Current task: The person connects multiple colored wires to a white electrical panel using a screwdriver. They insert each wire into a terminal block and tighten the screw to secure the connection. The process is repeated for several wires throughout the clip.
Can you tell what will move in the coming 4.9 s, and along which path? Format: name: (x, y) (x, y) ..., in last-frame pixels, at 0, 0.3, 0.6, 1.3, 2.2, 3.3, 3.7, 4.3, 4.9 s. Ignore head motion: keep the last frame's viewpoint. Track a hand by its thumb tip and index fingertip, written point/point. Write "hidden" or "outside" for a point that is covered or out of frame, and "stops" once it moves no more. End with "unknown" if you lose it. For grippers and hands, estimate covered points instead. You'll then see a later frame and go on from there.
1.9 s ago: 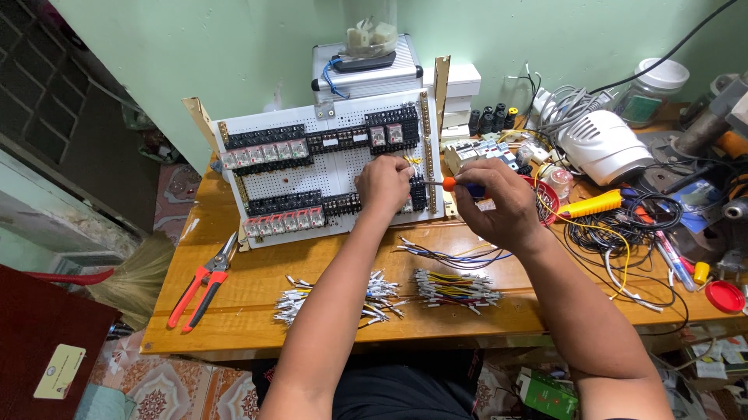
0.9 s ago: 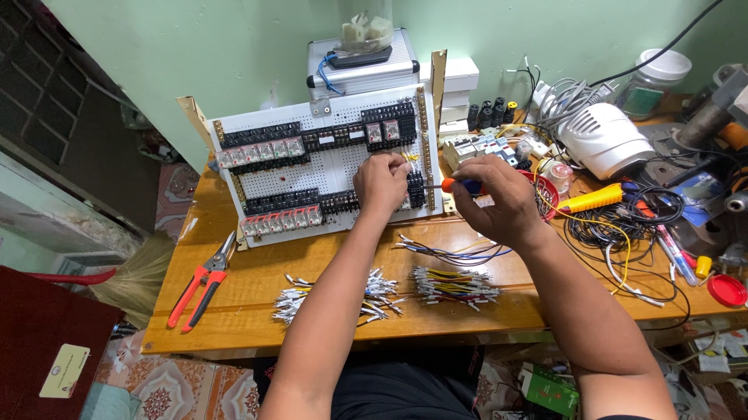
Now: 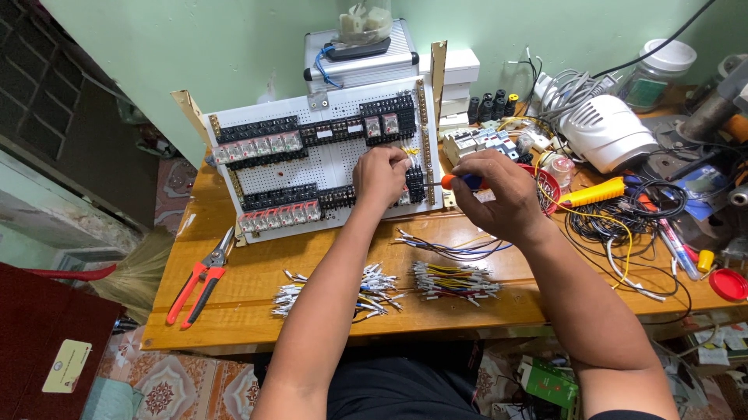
orange and blue screwdriver: (458, 182) (452, 179) (447, 180) (432, 187) (432, 197) (431, 197) (432, 196) stops
right hand: (452, 180)/(454, 170) (446, 182)/(449, 178) (441, 185)/(440, 181) (422, 205)/(423, 195) (424, 226)/(420, 188) (427, 212)/(425, 187) (431, 209)/(419, 191) (435, 207)/(430, 182) (434, 211)/(428, 186)

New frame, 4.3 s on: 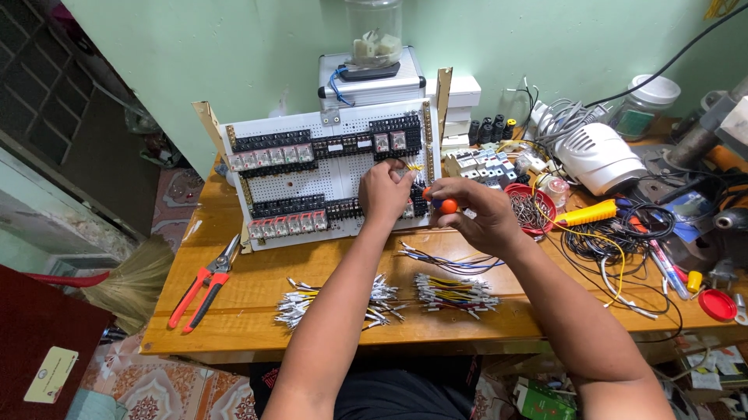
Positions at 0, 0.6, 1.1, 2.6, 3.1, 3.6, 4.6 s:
orange and blue screwdriver: (439, 201) (438, 205) (437, 207) (437, 208) (453, 195) (511, 142) (507, 115)
left hand: (411, 178)/(404, 171) (410, 177)/(408, 170) (408, 171)/(403, 168) (409, 178)/(411, 176) (410, 179)/(411, 183) (406, 172)/(404, 168) (442, 265)/(439, 265)
right hand: (438, 219)/(434, 196) (438, 224)/(432, 200) (436, 226)/(430, 203) (431, 230)/(427, 203) (458, 213)/(456, 183) (535, 122)/(516, 115) (518, 76)/(507, 86)

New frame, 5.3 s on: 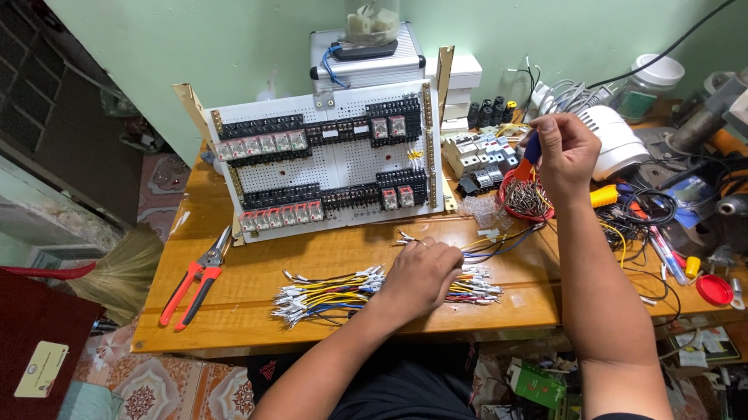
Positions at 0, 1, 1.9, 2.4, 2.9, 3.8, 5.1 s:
orange and blue screwdriver: (529, 155) (460, 211) (434, 237) (459, 225) (458, 211) (459, 210) (463, 223)
short black wire with white ferrules: hidden (418, 221) (413, 220) (420, 233) (425, 229) (425, 231) (433, 241)
left hand: (457, 272)/(457, 264) (418, 218)/(419, 225) (412, 221)/(411, 219) (425, 237)/(424, 232) (424, 233)/(427, 233) (422, 234)/(427, 237) (437, 253)/(434, 248)
right hand: (546, 116)/(534, 123) (431, 216)/(434, 212) (422, 244)/(423, 232) (430, 227)/(435, 230) (429, 219)/(436, 226) (429, 219)/(434, 228) (432, 230)/(439, 233)

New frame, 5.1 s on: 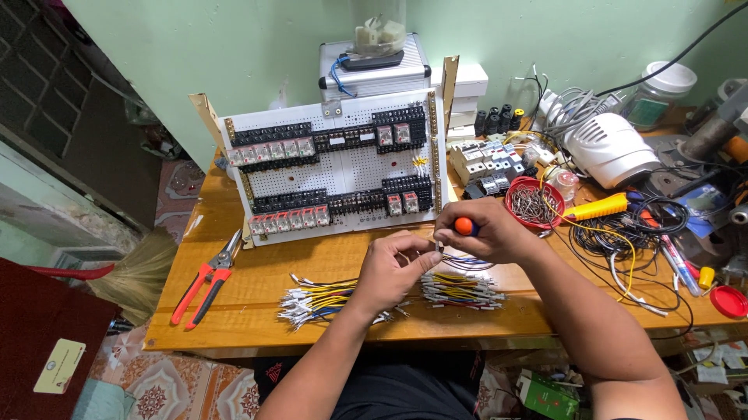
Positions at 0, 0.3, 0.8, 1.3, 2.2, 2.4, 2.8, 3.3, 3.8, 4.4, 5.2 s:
orange and blue screwdriver: (466, 226) (460, 230) (477, 201) (481, 197) (477, 200) (478, 201) (477, 197) (472, 180) (419, 162) stops
short black wire with white ferrules: (437, 244) (434, 244) (408, 186) (402, 159) stops
left hand: (441, 256)/(438, 251) (438, 255)/(437, 245) (410, 189)/(408, 190) (403, 165)/(401, 165) (400, 169)/(401, 170) (400, 170)/(401, 170) (402, 167)/(400, 168) (402, 168)/(398, 171) (405, 167)/(406, 169) (403, 166)/(403, 169) (399, 165)/(398, 168)
right hand: (436, 233)/(443, 236) (434, 235)/(440, 236) (449, 200)/(452, 203) (452, 194)/(453, 197) (447, 199)/(449, 200) (448, 199)/(449, 201) (449, 199)/(450, 197) (447, 192)/(445, 170) (412, 162)/(411, 163) (413, 164)/(412, 167) (409, 160)/(404, 151)

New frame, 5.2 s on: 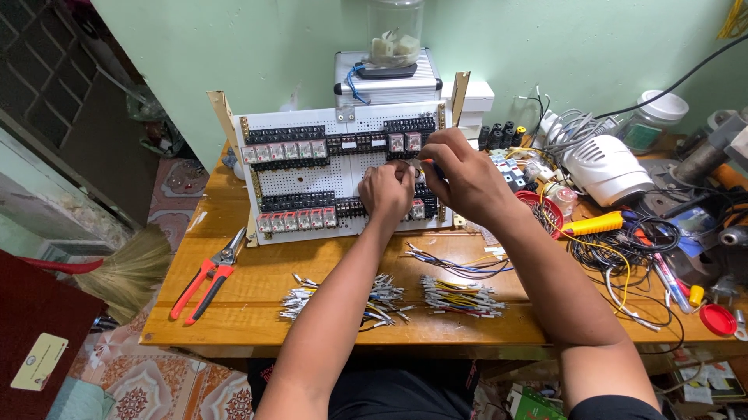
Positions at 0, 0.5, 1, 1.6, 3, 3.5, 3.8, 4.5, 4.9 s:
right hand: (425, 164)/(422, 155) (420, 173)/(412, 166) (427, 167)/(417, 162) (426, 174)/(421, 170) (426, 170)/(420, 168) (419, 176)/(416, 173) (425, 177)/(416, 168) (416, 174)/(413, 161) (423, 180)/(417, 180)

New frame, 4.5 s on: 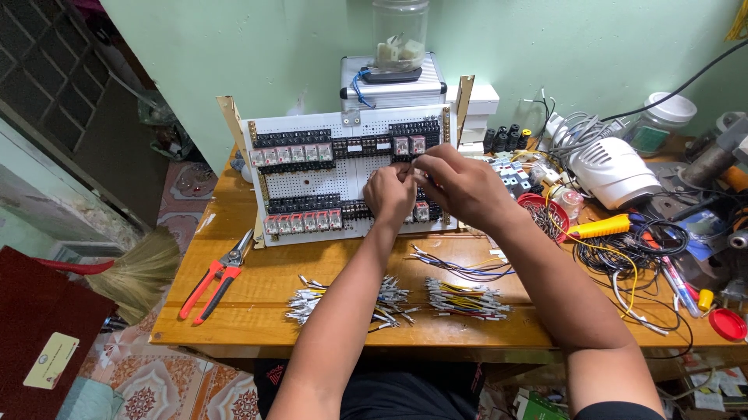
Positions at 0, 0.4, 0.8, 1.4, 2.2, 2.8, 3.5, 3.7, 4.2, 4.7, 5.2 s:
orange and blue screwdriver: hidden (430, 177) (435, 182) (442, 183) (439, 188) (440, 188) (445, 183) (439, 188) (443, 187) (458, 190) (461, 198)
right hand: (421, 176)/(419, 163) (429, 182)/(422, 181) (446, 175)/(420, 170) (447, 192)/(430, 171) (446, 199)/(432, 177) (448, 198)/(435, 177) (455, 191)/(439, 173) (443, 199)/(429, 180) (450, 193)/(435, 179) (477, 192)/(451, 182) (476, 196)/(455, 191)

